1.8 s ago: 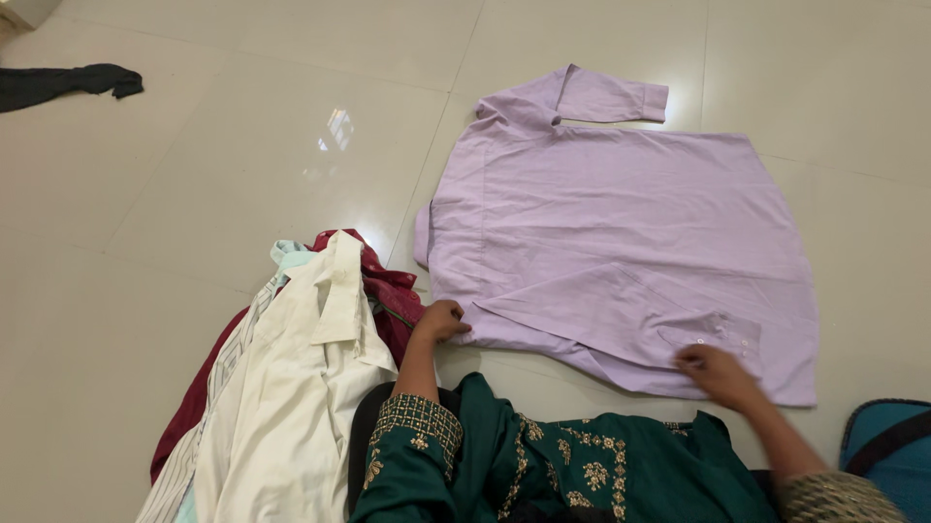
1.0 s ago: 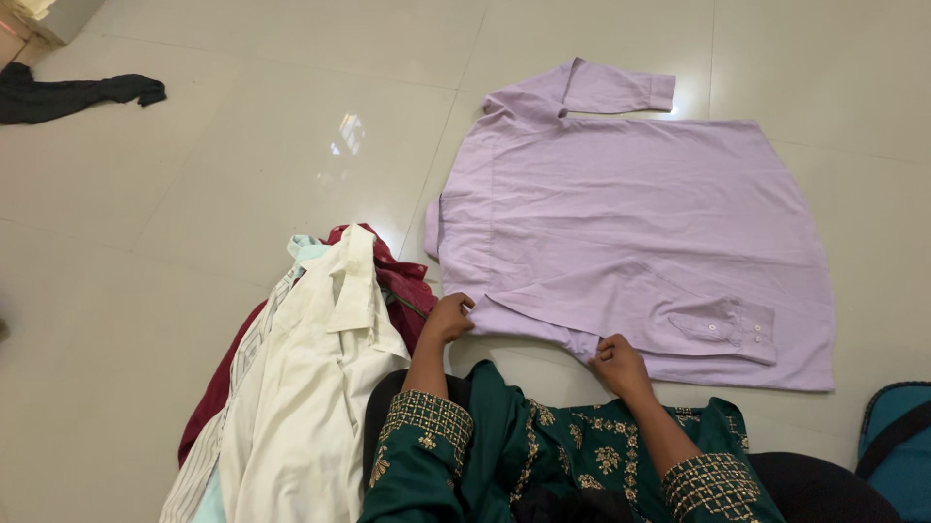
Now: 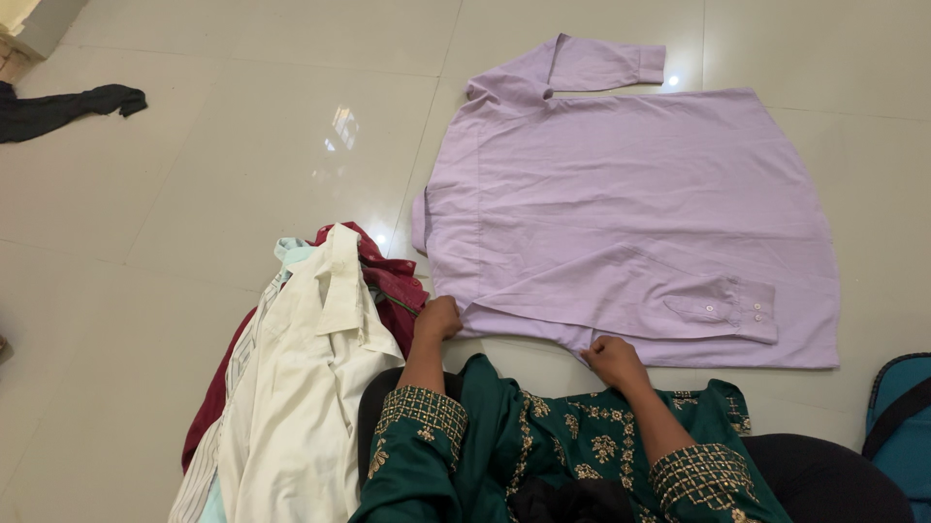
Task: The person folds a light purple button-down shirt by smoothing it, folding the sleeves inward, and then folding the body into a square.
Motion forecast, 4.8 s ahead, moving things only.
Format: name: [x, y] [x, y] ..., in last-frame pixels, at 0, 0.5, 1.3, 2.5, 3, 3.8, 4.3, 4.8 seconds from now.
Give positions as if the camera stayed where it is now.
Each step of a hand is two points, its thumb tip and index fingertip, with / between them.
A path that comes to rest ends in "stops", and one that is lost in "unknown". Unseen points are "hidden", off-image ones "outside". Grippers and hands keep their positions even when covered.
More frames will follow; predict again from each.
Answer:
left hand: [453, 322]/[454, 315] [465, 327]/[459, 313] [458, 328]/[447, 319] [496, 315]/[497, 290] [652, 371]/[660, 356] [506, 309]/[512, 294] [503, 320]/[499, 315] [504, 329]/[495, 320]
right hand: [580, 352]/[593, 358] [591, 349]/[604, 348] [658, 337]/[659, 333] [747, 294]/[758, 307] [787, 252]/[777, 246] [785, 331]/[796, 338] [778, 329]/[786, 333] [779, 323]/[792, 316]

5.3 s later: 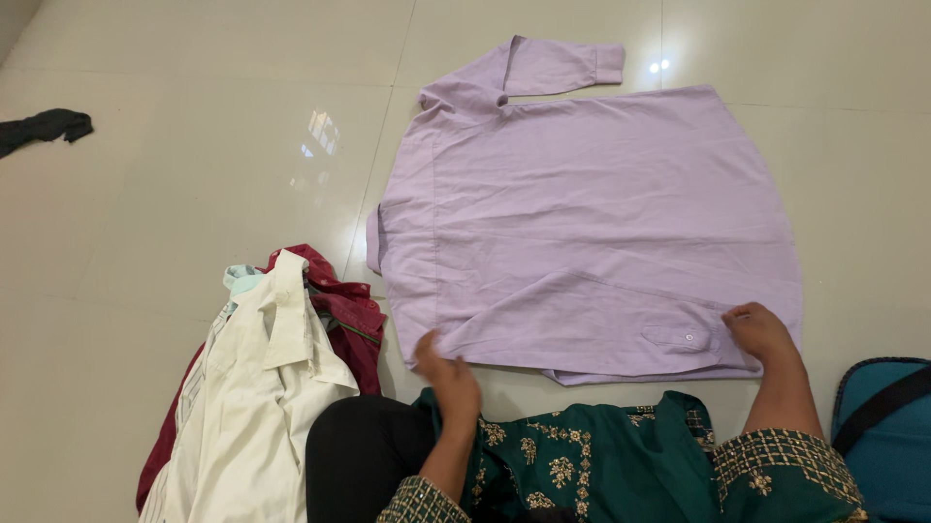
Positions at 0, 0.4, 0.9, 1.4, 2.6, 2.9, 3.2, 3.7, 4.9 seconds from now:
light purple button-down shirt: [580, 219] [578, 216] [572, 217] [578, 217] [575, 219] [577, 223] [577, 240] [569, 223] [585, 255]
left hand: [457, 358]/[437, 332] [473, 325]/[474, 333] [472, 324]/[466, 323] [517, 346]/[513, 323] [445, 365]/[456, 354] [443, 357]/[451, 349] [442, 382]/[450, 372] [437, 317]/[439, 312] [461, 283]/[463, 255]
right hand: [718, 314]/[725, 317] [708, 318]/[702, 329] [682, 299]/[689, 300] [612, 327]/[603, 302] [741, 380]/[727, 359] [742, 377]/[737, 362] [750, 390]/[743, 380] [756, 277]/[743, 272] [574, 254]/[566, 239]

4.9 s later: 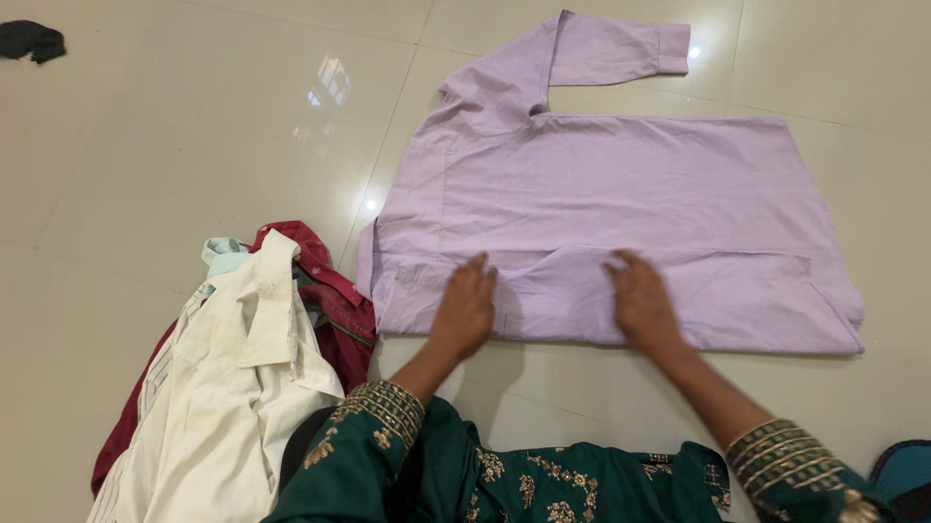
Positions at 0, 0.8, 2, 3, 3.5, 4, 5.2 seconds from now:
left hand: [485, 297]/[491, 266] [499, 317]/[494, 272] [490, 354]/[482, 301] [486, 346]/[484, 298] [486, 349]/[484, 300] [504, 344]/[501, 295] [462, 376]/[471, 325]
right hand: [617, 280]/[610, 262] [777, 305]/[820, 284] [749, 365]/[807, 336] [569, 354]/[594, 305] [741, 374]/[780, 334] [778, 380]/[818, 344] [782, 384]/[821, 348]

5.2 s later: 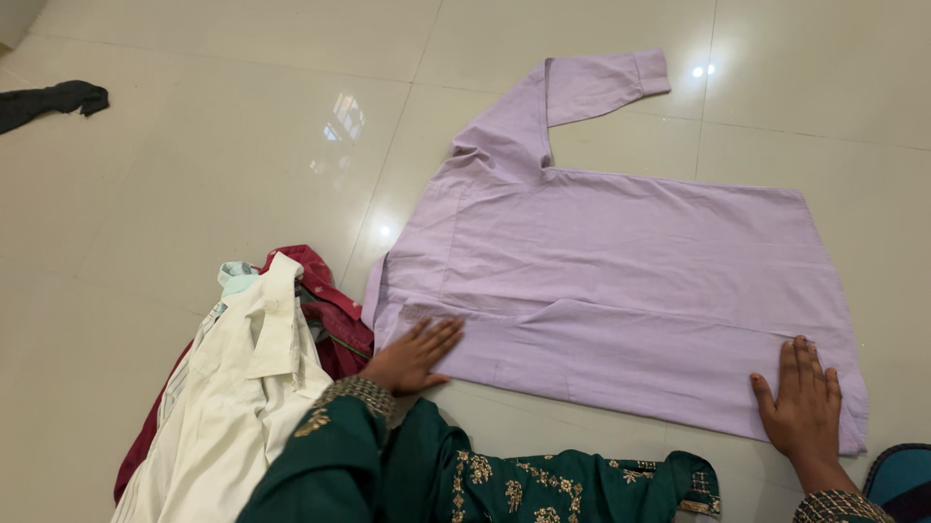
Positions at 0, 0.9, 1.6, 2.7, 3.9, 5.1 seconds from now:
left hand: [450, 378]/[459, 330] [447, 362]/[439, 312] [449, 360]/[440, 307] [454, 311]/[450, 287] [510, 255]/[512, 222] [549, 156]/[552, 156]
right hand: [755, 380]/[791, 343] [692, 345]/[727, 305] [694, 360]/[720, 315] [556, 331]/[557, 287] stops

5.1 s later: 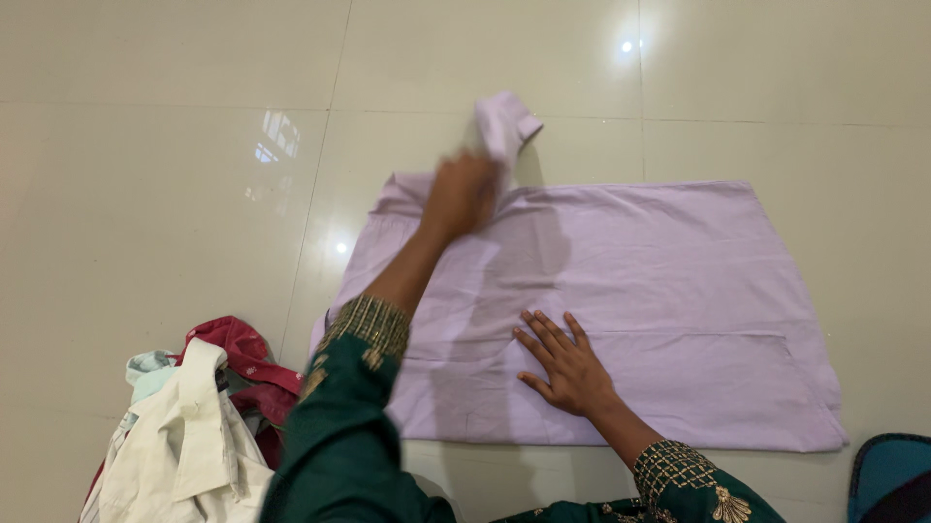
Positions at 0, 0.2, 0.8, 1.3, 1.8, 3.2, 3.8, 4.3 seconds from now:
light purple button-down shirt: [579, 315] [579, 315] [570, 311] [583, 316] [580, 318] hidden [570, 327] [573, 337]
left hand: [486, 187]/[490, 187] [492, 260]/[490, 256] [490, 159]/[482, 141] [528, 367]/[529, 360] [577, 369]/[591, 350] unknown

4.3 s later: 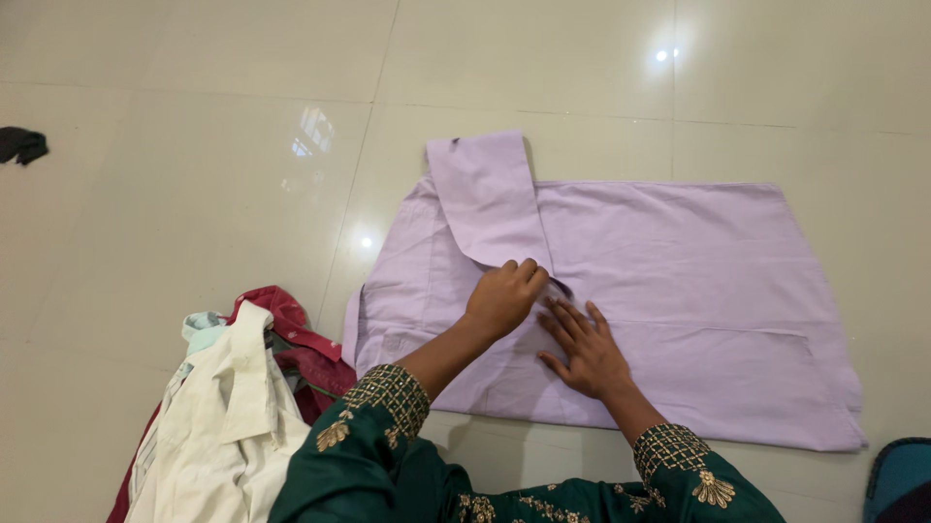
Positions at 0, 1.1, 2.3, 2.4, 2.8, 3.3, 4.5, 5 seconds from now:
light purple button-down shirt: [604, 309] [597, 316] [604, 316] [599, 312] [613, 302] [602, 300] [594, 291] [600, 298]
left hand: [530, 282]/[535, 273] [464, 303]/[493, 309] [434, 206]/[438, 201] [436, 206]/[438, 201] [434, 201]/[433, 196] [429, 203]/[413, 184] [430, 177]/[417, 171] [447, 214]/[442, 192]
right hand: [541, 354]/[540, 312] [640, 371]/[646, 358] [561, 223]/[563, 211] [545, 201]/[542, 189] [556, 166]/[554, 160] [537, 178]/[535, 167] [543, 169]/[549, 156] [551, 171]/[555, 153]

